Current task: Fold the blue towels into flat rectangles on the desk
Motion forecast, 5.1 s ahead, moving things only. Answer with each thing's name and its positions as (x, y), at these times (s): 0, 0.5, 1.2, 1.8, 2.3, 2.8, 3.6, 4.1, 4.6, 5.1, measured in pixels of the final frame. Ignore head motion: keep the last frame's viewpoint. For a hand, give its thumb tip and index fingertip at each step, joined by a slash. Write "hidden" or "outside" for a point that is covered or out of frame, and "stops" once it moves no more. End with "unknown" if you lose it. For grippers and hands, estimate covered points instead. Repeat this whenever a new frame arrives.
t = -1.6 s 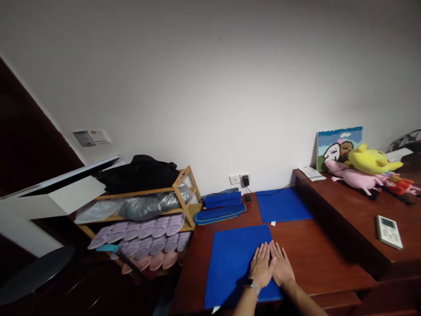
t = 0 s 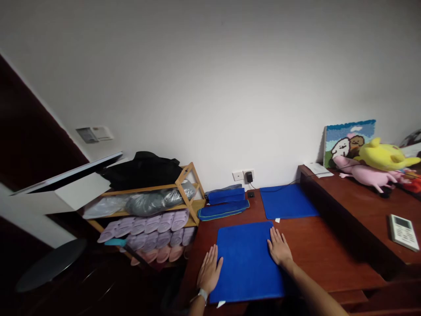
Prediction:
left hand: (221, 259)/(217, 246) (256, 249)/(253, 235) (225, 250)/(220, 240) (225, 251)/(220, 239) (249, 242)/(246, 228) (254, 237)/(251, 226) (230, 235)/(226, 225) (263, 242)/(261, 230) (217, 247)/(213, 238) (222, 259)/(219, 246)

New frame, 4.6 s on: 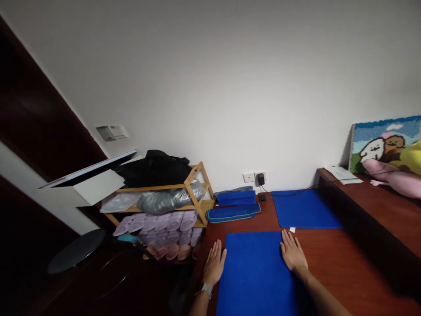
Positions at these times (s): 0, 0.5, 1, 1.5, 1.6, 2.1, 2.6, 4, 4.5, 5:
left hand: (226, 252)/(222, 241) (231, 266)/(227, 251) (257, 261)/(254, 245) (260, 265)/(255, 248) (246, 264)/(240, 248) (234, 262)/(228, 248) (287, 281)/(283, 261) (300, 310)/(294, 282) (241, 300)/(235, 278) (225, 305)/(224, 282)
right hand: (281, 243)/(282, 232) (284, 253)/(285, 241) (285, 259)/(285, 245) stops

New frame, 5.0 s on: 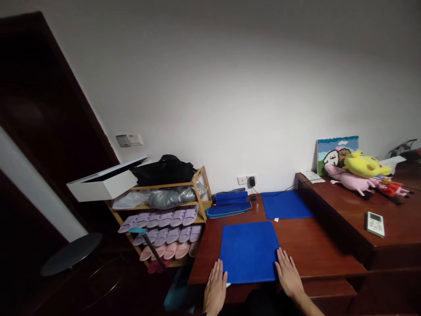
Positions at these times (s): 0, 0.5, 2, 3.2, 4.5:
left hand: (224, 273)/(222, 258) (249, 261)/(249, 248) (229, 270)/(223, 255) (231, 252)/(226, 241) (245, 238)/(239, 230)
right hand: (276, 263)/(277, 250) (278, 270)/(276, 256) (272, 247)/(273, 237) (272, 247)/(273, 238) (269, 236)/(270, 228)

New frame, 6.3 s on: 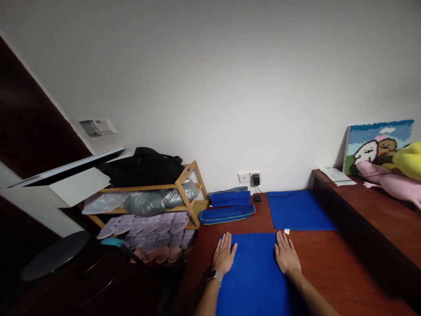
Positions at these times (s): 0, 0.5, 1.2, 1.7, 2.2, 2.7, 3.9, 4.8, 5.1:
left hand: (236, 245)/(232, 233) (213, 263)/(212, 251) outside/(228, 292) (233, 292)/(232, 272) (237, 297)/(236, 276) outside/(286, 293) (288, 310)/(282, 282) (221, 306)/(218, 282) (248, 292)/(242, 268)
right hand: (275, 245)/(277, 233) (277, 246)/(279, 235) (291, 306)/(287, 281) (282, 293)/(280, 272) (288, 305)/(286, 281) (289, 308)/(284, 284) (284, 315)/(286, 287) (281, 287)/(282, 267) (281, 284)/(283, 265)

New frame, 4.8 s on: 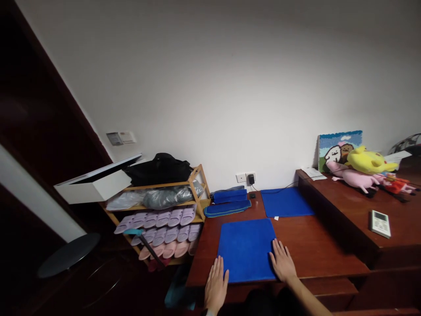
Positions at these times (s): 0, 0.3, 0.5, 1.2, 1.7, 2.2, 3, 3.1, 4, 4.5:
left hand: (226, 272)/(223, 257) (246, 258)/(242, 244) (274, 252)/(270, 240) (229, 253)/(224, 242) (231, 254)/(225, 241) (269, 241)/(268, 230) (229, 241)/(224, 233) (229, 241)/(224, 233) (265, 232)/(263, 223) (232, 230)/(228, 222)
right hand: (271, 255)/(273, 243) (271, 253)/(273, 242) (273, 257)/(271, 244) (271, 254)/(273, 243) (268, 242)/(270, 232) (270, 246)/(268, 235) (267, 232)/(268, 224) stops

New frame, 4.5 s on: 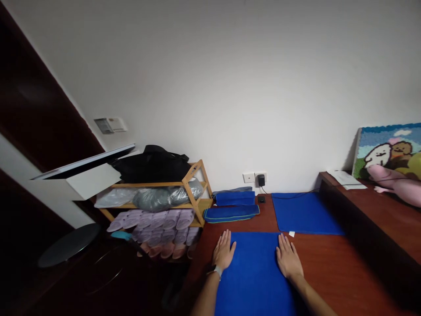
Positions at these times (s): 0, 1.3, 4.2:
blue towel with white tag: (255, 273) (252, 269) (240, 272)
blue towel with white tag: (305, 213) (305, 213) (334, 279)
right hand: (278, 248)/(279, 236) (278, 246)/(279, 234) outside/(316, 305)

